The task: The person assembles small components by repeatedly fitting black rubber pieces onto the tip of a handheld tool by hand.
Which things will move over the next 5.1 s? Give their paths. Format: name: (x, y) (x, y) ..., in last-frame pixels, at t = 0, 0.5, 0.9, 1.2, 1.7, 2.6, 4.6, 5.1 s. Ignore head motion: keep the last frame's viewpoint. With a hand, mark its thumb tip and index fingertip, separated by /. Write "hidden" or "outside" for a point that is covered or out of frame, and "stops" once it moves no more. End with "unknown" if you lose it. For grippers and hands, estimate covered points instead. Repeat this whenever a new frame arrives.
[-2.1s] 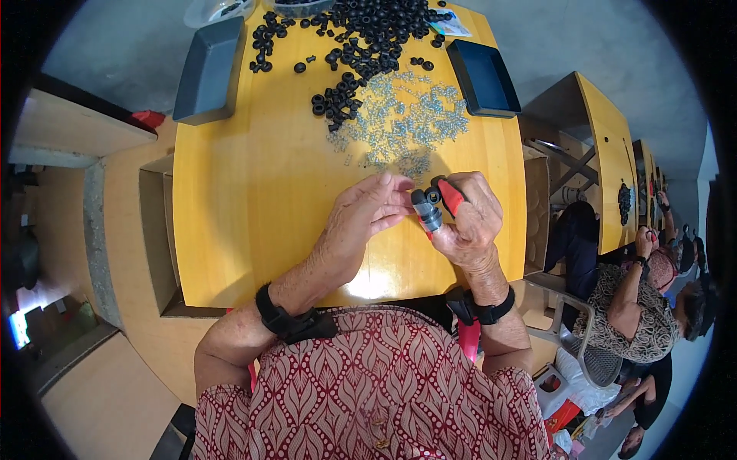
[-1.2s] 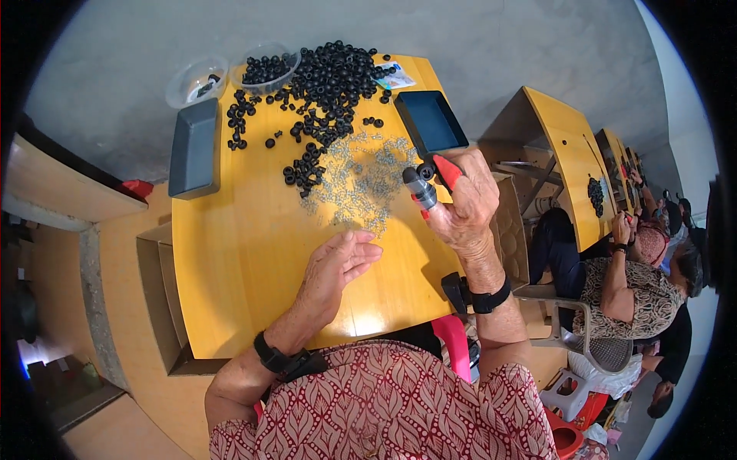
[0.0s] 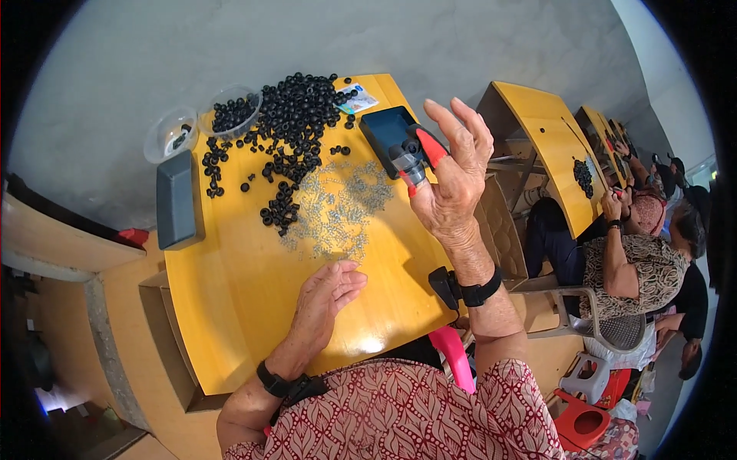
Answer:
black rubber grommet: (411, 146) (400, 117) (398, 106) (399, 101) (346, 178) (151, 318) hidden hidden
black rubber grommet: (346, 151) (346, 151) (346, 151) (346, 151) (346, 151) (346, 151) hidden (333, 287)
left hand: (336, 266)/(353, 267) (336, 268)/(353, 267) (337, 267)/(353, 267) (337, 266)/(354, 265) (319, 258)/(335, 255) (148, 323)/(146, 315) (314, 277)/(320, 270) (320, 282)/(326, 279)
right hand: (406, 154)/(419, 139) (397, 133)/(414, 121) (395, 120)/(413, 114) (393, 110)/(410, 103) (351, 185)/(362, 162) (355, 253)/(344, 239) (346, 300)/(324, 279) (350, 294)/(339, 273)

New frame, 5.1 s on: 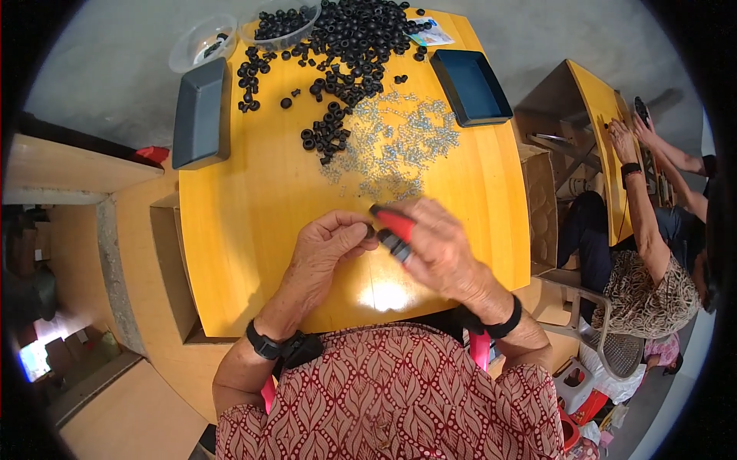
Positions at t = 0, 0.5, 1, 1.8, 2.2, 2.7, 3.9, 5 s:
black rubber grommet: (368, 231) (353, 224) (351, 223) (373, 226) (393, 238) (396, 240) (398, 237) (393, 232)
left hand: (360, 225)/(366, 222) (343, 221)/(350, 215) (341, 219)/(348, 213) (362, 222)/(373, 214) (387, 231)/(393, 225) (388, 229)/(399, 228) (393, 248)/(394, 225) (384, 238)/(391, 224)
right hand: (392, 245)/(385, 219) (440, 198)/(437, 180) (441, 232)/(436, 211) (421, 236)/(418, 219) (408, 243)/(403, 221) (403, 244)/(407, 220) (412, 252)/(411, 231) (435, 85)/(433, 69)

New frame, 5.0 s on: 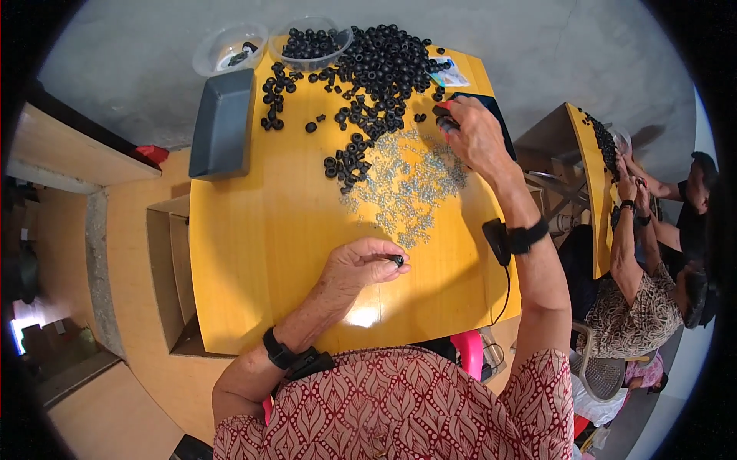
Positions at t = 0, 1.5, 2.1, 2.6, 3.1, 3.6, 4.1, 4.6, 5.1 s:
black rubber grommet: (396, 260) (388, 253) (401, 251) (407, 253) (401, 249) (397, 249) stops
small black plastic insert: (423, 116) (441, 256) (430, 263) (418, 261) (424, 258) (429, 255) (422, 256) (414, 258) (408, 255)
left hand: (392, 265)/(398, 253) (384, 255)/(388, 242) (395, 254)/(399, 240) (405, 261)/(406, 241) (399, 256)/(400, 239) stops
right hand: (447, 126)/(446, 111) (449, 267)/(450, 247) (437, 273)/(441, 258) (426, 277)/(430, 260) (440, 272)/(443, 266) (438, 266)/(439, 247) (430, 268)/(430, 251) (425, 276)/(422, 253) (419, 271)/(420, 252)

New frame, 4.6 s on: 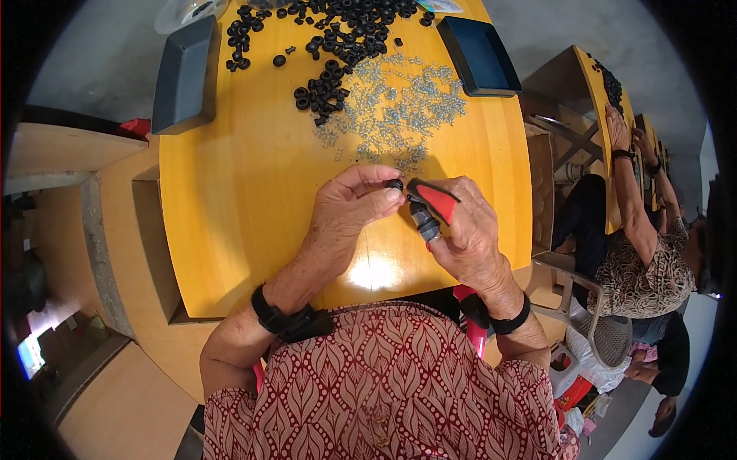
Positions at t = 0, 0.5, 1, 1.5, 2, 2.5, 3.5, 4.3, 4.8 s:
black rubber grommet: (395, 185) (389, 183) (389, 183) (397, 190) (404, 196) (406, 198) (404, 201) (410, 202) (411, 208)
left hand: (392, 195)/(392, 175) (390, 197)/(387, 172) (390, 197)/(387, 171) (391, 200)/(393, 177) (397, 204)/(402, 181) (398, 202)/(404, 182) (400, 205)/(408, 188) (403, 202)/(408, 189) (407, 204)/(413, 200)
right hand: (424, 219)/(418, 191) (417, 214)/(417, 190) (415, 212)/(418, 192) (425, 210)/(430, 187) (432, 213)/(429, 189) (436, 210)/(430, 189) (439, 219)/(427, 195) (411, 221)/(414, 191) (409, 226)/(420, 192)

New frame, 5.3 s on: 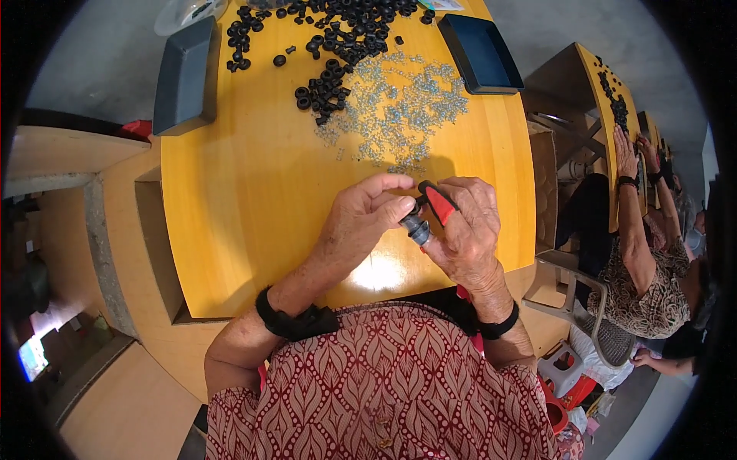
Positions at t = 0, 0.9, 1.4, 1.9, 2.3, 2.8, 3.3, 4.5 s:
left hand: (407, 199)/(416, 198) (403, 207)/(409, 200) stops
right hand: (416, 221)/(430, 190) (427, 221)/(429, 196) (415, 231)/(425, 197) (420, 228)/(424, 196) (413, 223)/(424, 205) (420, 233)/(423, 202) (419, 228)/(426, 206) (409, 231)/(424, 216)

